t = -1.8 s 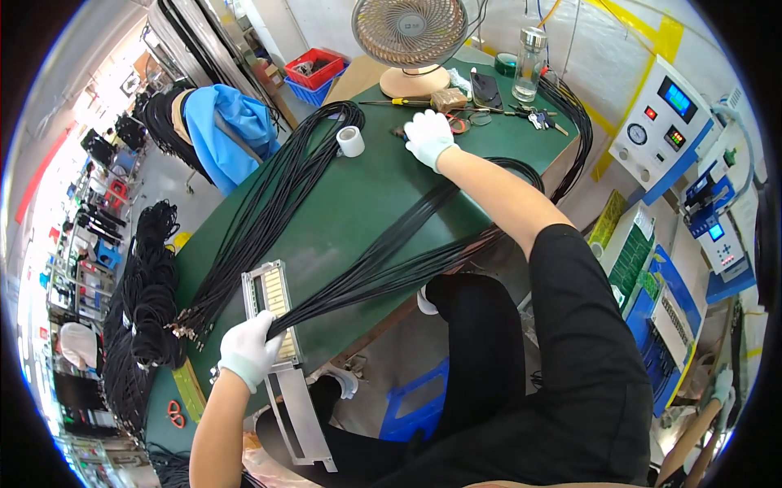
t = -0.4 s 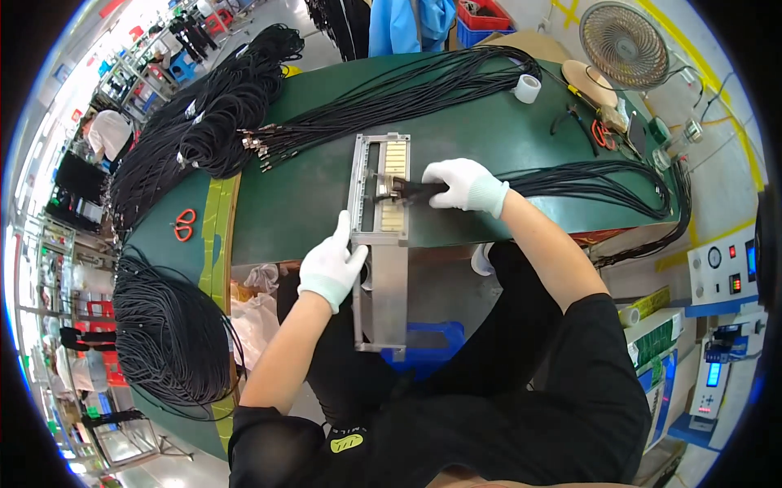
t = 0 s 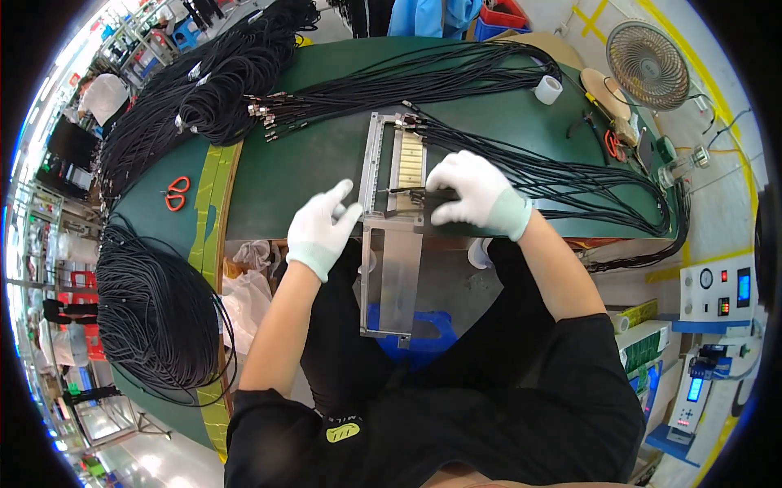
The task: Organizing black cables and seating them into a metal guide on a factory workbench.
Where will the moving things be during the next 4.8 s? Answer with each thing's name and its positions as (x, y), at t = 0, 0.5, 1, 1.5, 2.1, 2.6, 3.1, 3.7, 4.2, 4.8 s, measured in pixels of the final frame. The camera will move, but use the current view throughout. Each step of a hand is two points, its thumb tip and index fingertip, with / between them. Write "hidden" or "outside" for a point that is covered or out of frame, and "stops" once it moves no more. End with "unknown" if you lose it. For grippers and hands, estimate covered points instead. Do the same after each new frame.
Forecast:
single black cable: (413, 189) (426, 185) (408, 206) (423, 194) (421, 202) hidden hidden hidden hidden hidden
single black cable: hidden hidden hidden hidden hidden (440, 163) (417, 190) (426, 198) (424, 201) hidden
left hand: (360, 209)/(350, 183) (382, 190)/(376, 186) (395, 202)/(384, 205) (370, 194)/(361, 198) (377, 197)/(378, 186) (411, 221)/(411, 206) (370, 190)/(363, 193) (363, 189)/(365, 185) (405, 218)/(406, 195) (398, 197)/(388, 191)
right hand: (441, 205)/(442, 183) (441, 188)/(441, 179) (416, 214)/(418, 207) (434, 202)/(435, 193) (432, 203)/(434, 200) (446, 174)/(453, 169) (424, 202)/(427, 193) (444, 198)/(446, 196) (437, 202)/(438, 198) (435, 192)/(439, 182)

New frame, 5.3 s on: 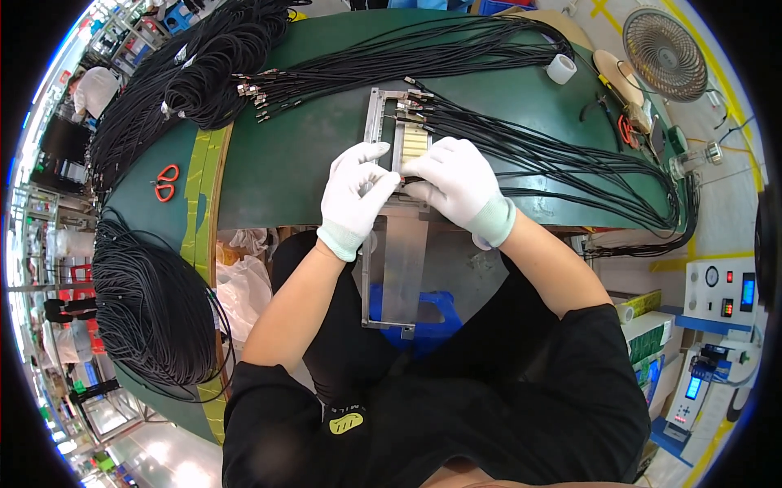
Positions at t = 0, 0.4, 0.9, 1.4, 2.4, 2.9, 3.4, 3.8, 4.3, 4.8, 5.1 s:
single black cable: (406, 182) (417, 173) (421, 176) hidden hidden hidden hidden hidden hidden hidden hidden
single black cable: hidden hidden hidden (435, 138) (424, 163) (426, 171) hidden hidden hidden hidden hidden
left hand: (393, 184)/(390, 186) (359, 171)/(356, 173) (382, 178)/(381, 162) (402, 183)/(398, 172) (362, 160)/(361, 157) (413, 189)/(414, 165) (380, 162)/(368, 164) (370, 155)/(362, 163) (361, 156)/(363, 169) (357, 152)/(355, 150) (371, 157)/(371, 149)
right hand: (410, 193)/(414, 180) (434, 177)/(435, 173) (435, 177)/(437, 174) (449, 146)/(455, 139) (439, 163)/(441, 160) (440, 154)/(444, 142) (438, 164)/(442, 156) (430, 166)/(430, 157) (429, 164)/(432, 153) (443, 160)/(448, 160) (439, 160)/(444, 160)

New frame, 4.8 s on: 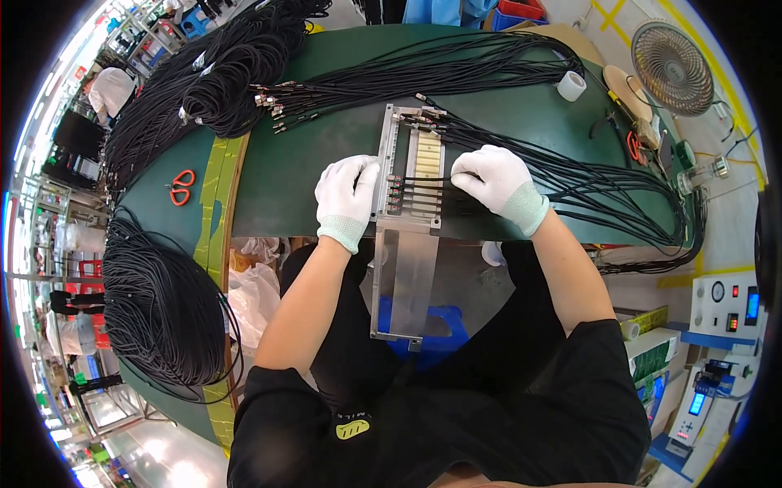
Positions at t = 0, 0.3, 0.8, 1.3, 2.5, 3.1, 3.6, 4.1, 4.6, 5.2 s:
slotted metal cable guide: (407, 223) (407, 223) (414, 233) stops
single black cable: hidden hidden (456, 149) (418, 191) (437, 178) hidden hidden hidden hidden hidden
single black cable: hidden hidden hidden hidden hidden hidden (443, 161) (420, 181) (435, 181) (437, 178)
left hand: (374, 167)/(372, 164) (388, 172)/(387, 164) (421, 205)/(420, 188) (410, 190)/(399, 193) (380, 176)/(379, 173) (431, 203)/(432, 183) (390, 171)/(379, 172) (406, 185)/(401, 183) (381, 172)/(378, 168) (417, 194)/(414, 167)
right hand: (457, 178)/(462, 177) (454, 177)/(458, 177) (466, 154)/(473, 149) (422, 202)/(425, 186) (452, 178)/(454, 175) (460, 147)/(465, 137) (463, 163)/(465, 158) (432, 187)/(432, 182) (452, 183)/(453, 175) (452, 179)/(455, 174)

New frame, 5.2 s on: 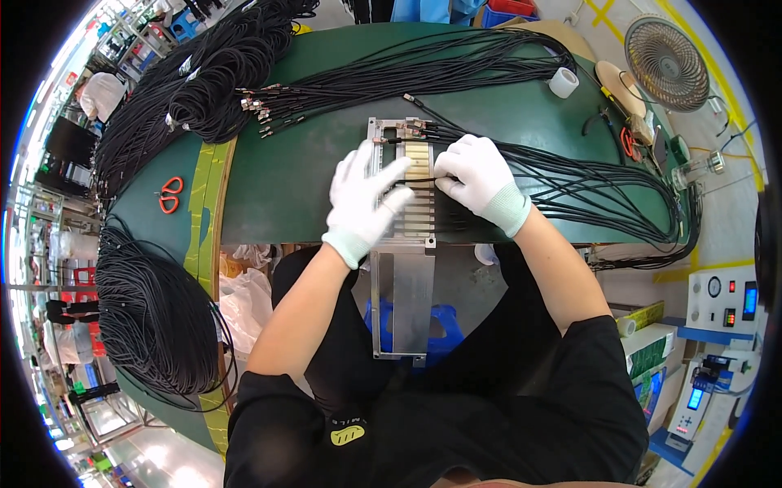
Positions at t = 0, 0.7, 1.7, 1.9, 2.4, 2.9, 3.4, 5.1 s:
single black cable: hidden hidden hidden hidden hidden (442, 136) (414, 154) hidden
left hand: (407, 197)/(404, 169) (377, 161)/(370, 157) (369, 167)/(361, 162) (362, 164)/(363, 158) (400, 182)/(401, 160) (407, 183)/(412, 166) (380, 163)/(375, 162) (398, 161)/(393, 159)
right hand: (442, 180)/(446, 175) (454, 157)/(456, 148) (441, 167)/(442, 162) (448, 161)/(450, 159) (445, 168)/(448, 164) (456, 141)/(460, 136) (430, 164)/(430, 158) (444, 140)/(447, 132)

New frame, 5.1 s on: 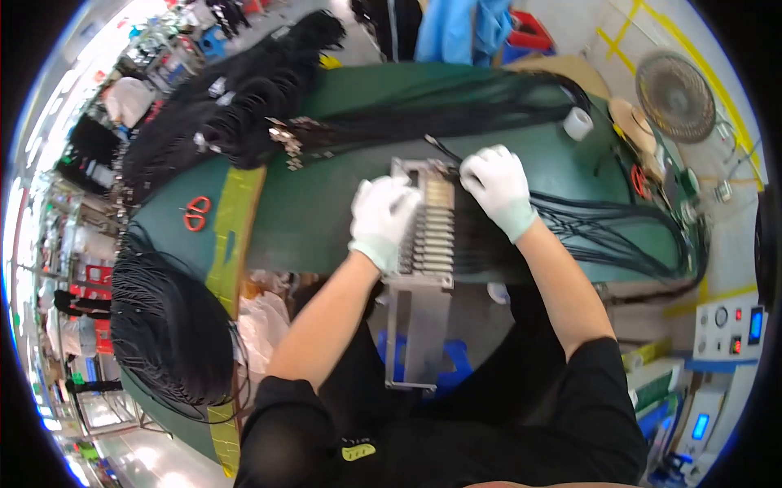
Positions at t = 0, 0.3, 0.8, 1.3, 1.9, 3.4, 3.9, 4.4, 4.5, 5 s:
single black cable: hidden hidden (435, 201) (448, 188) (449, 196) hidden hidden hidden hidden hidden
single black cable: hidden hidden hidden hidden hidden (441, 200) (436, 196) (441, 188) (444, 180) (449, 188)
left hand: (421, 202)/(416, 200) (423, 198)/(419, 193) (420, 195)/(411, 195) (397, 187)/(387, 188) (390, 187)/(393, 184) (429, 196)/(419, 207) (427, 191)/(419, 199) (396, 182)/(387, 179) (394, 176)/(384, 172) (393, 181)/(396, 180)
right hand: (464, 183)/(468, 176) (456, 185)/(461, 179) (450, 207)/(456, 199) (460, 197)/(463, 191) (468, 196)/(470, 195) (435, 210)/(443, 199) (433, 206)/(436, 193) (454, 194)/(455, 186) (457, 185)/(458, 180) (463, 188)/(465, 186)

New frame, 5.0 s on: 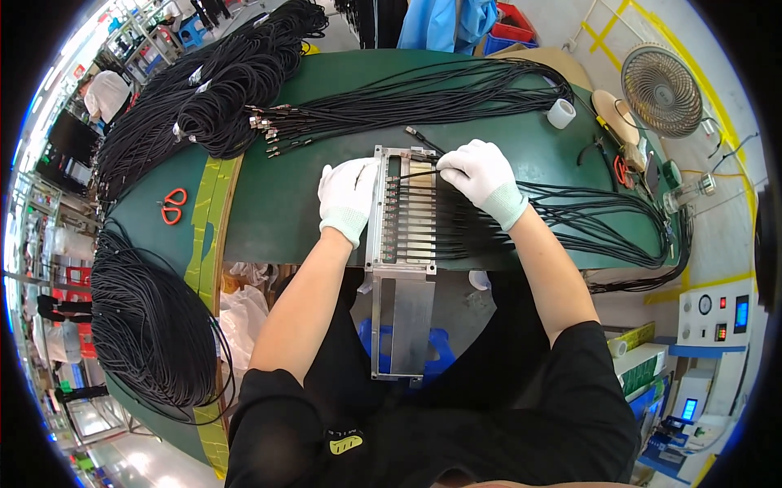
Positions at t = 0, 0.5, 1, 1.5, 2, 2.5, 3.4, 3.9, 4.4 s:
left hand: (373, 165)/(376, 165) (421, 192)/(416, 165) (412, 185)/(410, 173) (394, 172)/(387, 174) (404, 176)/(397, 179) (391, 166)/(387, 176) (379, 165)/(383, 162) (422, 192)/(423, 174) (412, 170)/(405, 171)
right hand: (445, 172)/(447, 170) (440, 177)/(445, 173) (456, 157)/(459, 157) (433, 170)/(436, 165) (417, 183)/(422, 178) (421, 179)/(431, 176) (444, 168)/(445, 166) (455, 161)/(460, 156) (422, 182)/(426, 168)

